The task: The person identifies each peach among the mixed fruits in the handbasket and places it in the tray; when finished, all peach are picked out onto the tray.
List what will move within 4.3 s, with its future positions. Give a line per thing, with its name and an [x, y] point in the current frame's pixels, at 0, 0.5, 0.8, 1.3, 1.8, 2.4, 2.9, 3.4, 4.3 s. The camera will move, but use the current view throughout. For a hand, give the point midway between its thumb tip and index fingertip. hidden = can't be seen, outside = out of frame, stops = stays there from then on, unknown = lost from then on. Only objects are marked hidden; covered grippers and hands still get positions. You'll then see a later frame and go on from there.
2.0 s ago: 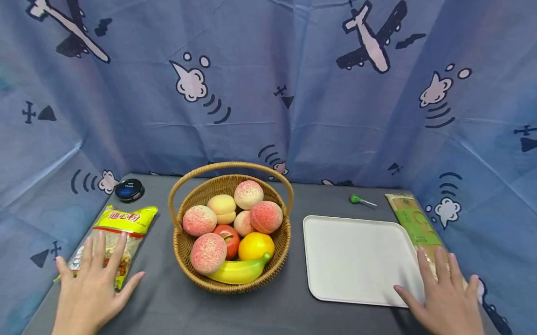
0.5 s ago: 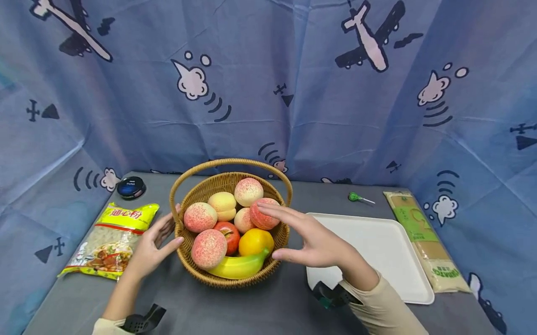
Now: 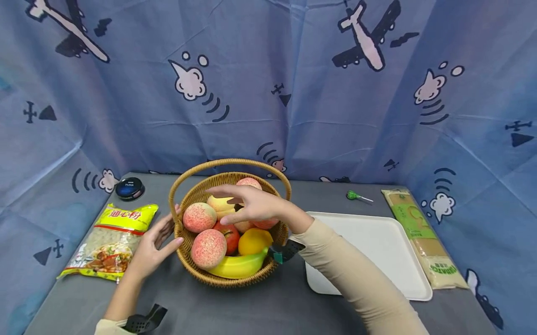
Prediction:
pink speckled peach: [199, 218] [199, 218] [198, 218] [197, 218] [203, 208] [236, 215] [290, 222] [323, 214] [320, 220]
right hand: [224, 206] [203, 208] [205, 213] [206, 215] [214, 204] [248, 214] [306, 218] [338, 212] [334, 219]

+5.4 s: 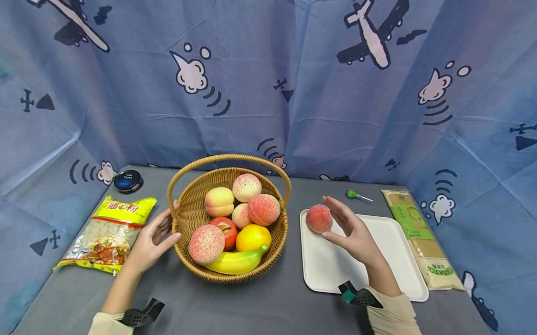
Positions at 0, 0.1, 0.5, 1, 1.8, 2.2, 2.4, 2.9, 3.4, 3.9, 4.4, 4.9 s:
pink speckled peach: [206, 244] [206, 244] [206, 244] [206, 244] [206, 244] [207, 244] [207, 244] [210, 236] [233, 226] [273, 225] [323, 221] [356, 216]
right hand: [333, 216] [329, 216] [294, 218] [239, 214] [216, 235] [215, 241] [215, 242] [219, 233] [244, 221] [284, 220] [335, 217] [367, 214]

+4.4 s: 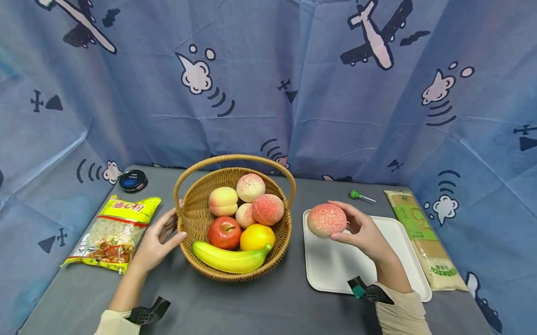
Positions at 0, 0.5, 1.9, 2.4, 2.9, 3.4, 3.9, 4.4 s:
pink speckled peach: [326, 221] [359, 216] [352, 220] stops
right hand: [339, 217] [370, 214] [365, 216] [369, 214] [357, 210] [309, 217] [277, 212] [272, 206]

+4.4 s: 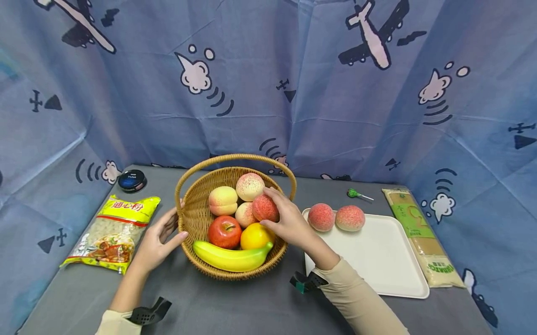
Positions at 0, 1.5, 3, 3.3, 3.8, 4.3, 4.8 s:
deep pink peach: [267, 209] [274, 212] [387, 222] stops
right hand: [271, 204] [285, 211] [399, 217] [397, 216] [394, 221] [397, 222] [402, 214]

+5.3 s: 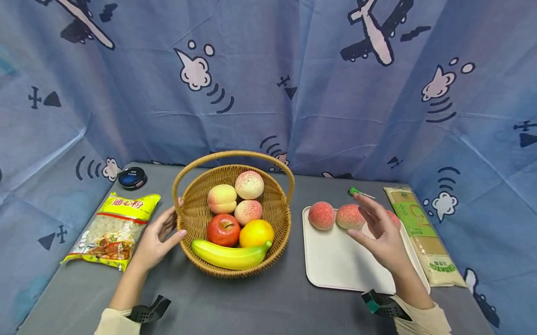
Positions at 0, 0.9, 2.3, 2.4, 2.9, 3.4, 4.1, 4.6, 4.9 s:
cream peach with pink speckles: [249, 184] [249, 184] [248, 186] [248, 186] [246, 185] [244, 189] [281, 210] [318, 233] [325, 249]
right hand: [361, 214] [251, 184] [256, 180] [256, 180] [255, 179] [254, 183] [294, 207] [332, 231] [338, 246]

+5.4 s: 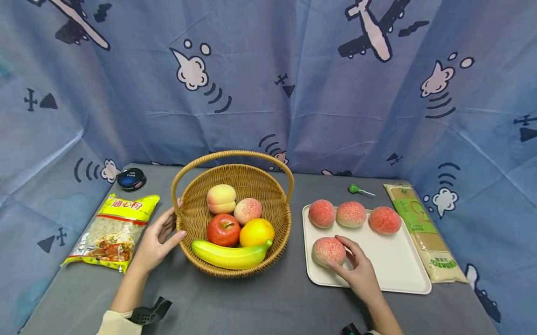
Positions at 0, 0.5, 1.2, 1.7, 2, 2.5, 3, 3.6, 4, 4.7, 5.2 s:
pale yellow peach: [222, 199] [222, 199] [222, 199] [222, 199] [222, 199] [222, 199] [221, 201] [222, 200] [221, 197] [217, 188] [239, 203]
right hand: [340, 248] [340, 250] [340, 239] [293, 219] [258, 198] [226, 191] [225, 194] [230, 195] [230, 193] [228, 183] [253, 198]

